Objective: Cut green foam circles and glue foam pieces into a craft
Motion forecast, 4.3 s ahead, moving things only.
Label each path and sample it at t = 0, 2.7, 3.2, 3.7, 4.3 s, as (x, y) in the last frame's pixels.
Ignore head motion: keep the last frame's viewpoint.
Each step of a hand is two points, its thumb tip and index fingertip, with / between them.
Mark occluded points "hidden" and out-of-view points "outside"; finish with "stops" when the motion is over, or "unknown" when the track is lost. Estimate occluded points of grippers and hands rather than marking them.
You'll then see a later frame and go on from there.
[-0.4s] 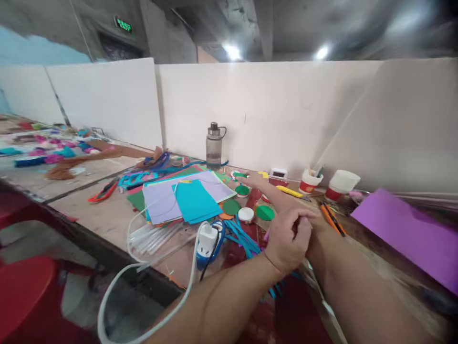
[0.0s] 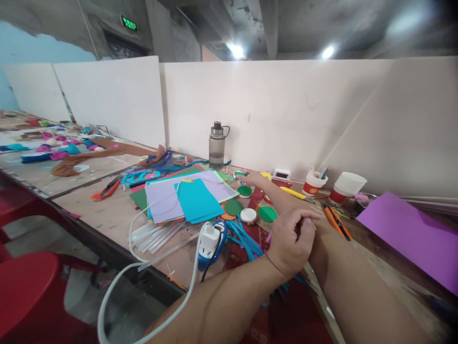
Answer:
green foam turtle craft: (245, 191) (279, 187) (265, 185) (268, 187) (269, 190)
white round lid with green inside: (267, 216) hidden (310, 197) (318, 204) (322, 209)
green foam circle: (267, 213) hidden (310, 196) (317, 203) (323, 207)
left hand: (308, 221)/(323, 221) (284, 193)/(276, 190) (272, 190)/(266, 190) (275, 192)/(268, 193) (275, 197)/(271, 195)

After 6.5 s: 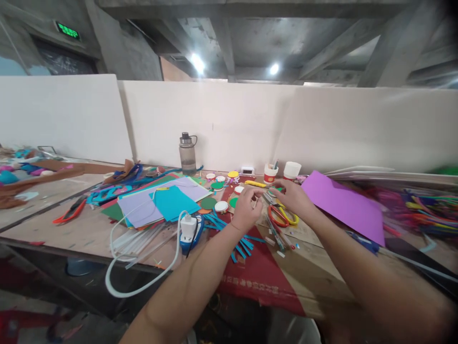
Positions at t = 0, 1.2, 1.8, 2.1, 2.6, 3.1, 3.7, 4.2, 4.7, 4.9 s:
yellow-topped round craft: (233, 176) hidden hidden (219, 168) (234, 174) stops
left hand: (258, 201)/(265, 195) (269, 209)/(273, 208) (270, 208)/(273, 206) (271, 210)/(275, 208) (275, 216)/(280, 210) (291, 225)/(292, 217) (270, 210)/(275, 208) (248, 189)/(252, 188) (244, 188)/(245, 190) (248, 204)/(242, 208)
right hand: (270, 188)/(270, 186) (221, 184)/(222, 179) (217, 175)/(219, 172) (218, 170)/(220, 168) (216, 171)/(215, 173) (205, 177)/(208, 176) (229, 167)/(227, 169) (290, 178)/(287, 177) (326, 178)/(321, 177) (317, 182)/(312, 181)

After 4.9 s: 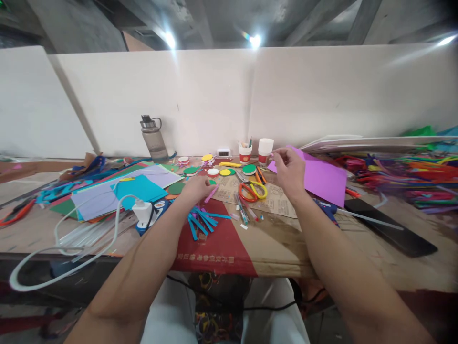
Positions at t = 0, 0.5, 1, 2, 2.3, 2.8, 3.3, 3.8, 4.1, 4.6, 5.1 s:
pink foam strip: (211, 194) (217, 191) (224, 192) (232, 188) (235, 187) (235, 188) (236, 185) (228, 177) (228, 180) (250, 170) hidden
left hand: (215, 187)/(209, 191) (221, 187)/(218, 192) (228, 190)/(224, 194) (237, 190)/(237, 190) (237, 191)/(237, 193) (238, 191)/(239, 192) (237, 190)/(237, 191) (233, 182)/(229, 183) (234, 182)/(228, 182) (223, 168)/(221, 174) (209, 162)/(208, 168)
right hand: (276, 155)/(273, 155) (257, 169)/(253, 170) (238, 196)/(238, 199) (251, 167)/(254, 169) (249, 169)/(252, 171) (245, 172)/(248, 174) (244, 174)/(248, 175) (233, 181)/(235, 183) (228, 189)/(230, 189) (249, 182)/(249, 184) unknown

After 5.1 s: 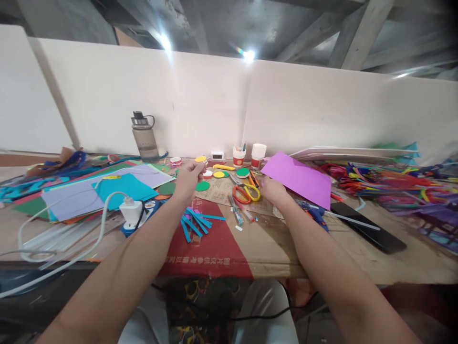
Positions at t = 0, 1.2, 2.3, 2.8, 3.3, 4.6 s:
white round lid with green inside: (243, 173) (243, 173) (243, 173) (243, 173) (239, 176) (218, 178)
green foam circle: (243, 172) (243, 172) (243, 172) (243, 172) (239, 174) (233, 168)
left hand: (205, 163)/(204, 169) (248, 208)/(234, 213) (208, 167)/(211, 183) (238, 197)/(227, 207) (238, 199)/(228, 208) (211, 165)/(228, 176)

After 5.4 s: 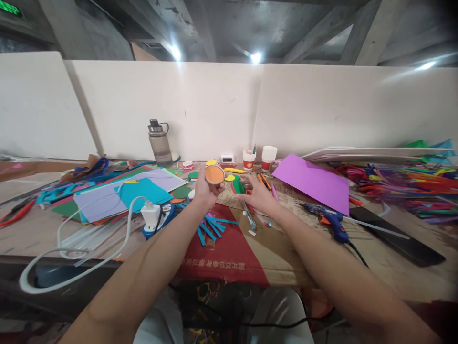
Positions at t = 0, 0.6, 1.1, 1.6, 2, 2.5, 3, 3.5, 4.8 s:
white round lid with green inside: (214, 175) (236, 180) (229, 180) (239, 175) stops
green foam circle: (238, 185) (233, 203) stops
orange foam circle: (214, 174) (222, 177) (229, 179) (231, 179) (232, 180) (234, 181) (236, 180) (237, 181) (235, 184)
left hand: (204, 162)/(220, 169) (247, 187)/(241, 171) (223, 165)/(233, 178) (240, 180)/(239, 171) (246, 188)/(244, 174) (228, 169)/(237, 179) (233, 173)/(233, 178) (234, 172)/(237, 178) (231, 169)/(238, 183)
right hand: (235, 197)/(237, 177) (245, 175)/(238, 181) (240, 183)/(241, 178) (244, 178)/(245, 177) (243, 177)/(241, 179) (242, 184)/(240, 176) (241, 187)/(239, 172) (242, 185)/(244, 177) (243, 184)/(247, 185)

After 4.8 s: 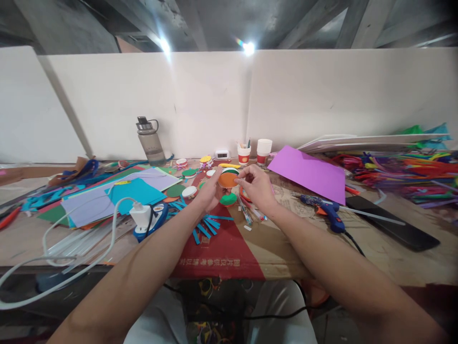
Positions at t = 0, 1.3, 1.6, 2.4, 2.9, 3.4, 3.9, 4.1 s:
white round lid with green inside: (230, 174) (215, 172) (205, 170) (207, 170) stops
orange foam circle: (228, 180) (233, 172) (236, 171) (248, 171) (233, 180) (227, 187) (224, 197) (225, 196)
left hand: (223, 164)/(231, 178) (206, 158)/(216, 167) (192, 157)/(205, 165) (197, 158)/(209, 165) (195, 159)/(209, 164) (196, 159)/(208, 164) (197, 158)/(209, 167) (199, 158)/(215, 165)
right hand: (237, 179)/(240, 180) (243, 176)/(238, 176) (240, 174)/(240, 175) (242, 179)/(240, 173) (236, 179)/(237, 175) (232, 193)/(227, 177) (228, 198)/(229, 193) (243, 179)/(241, 177)

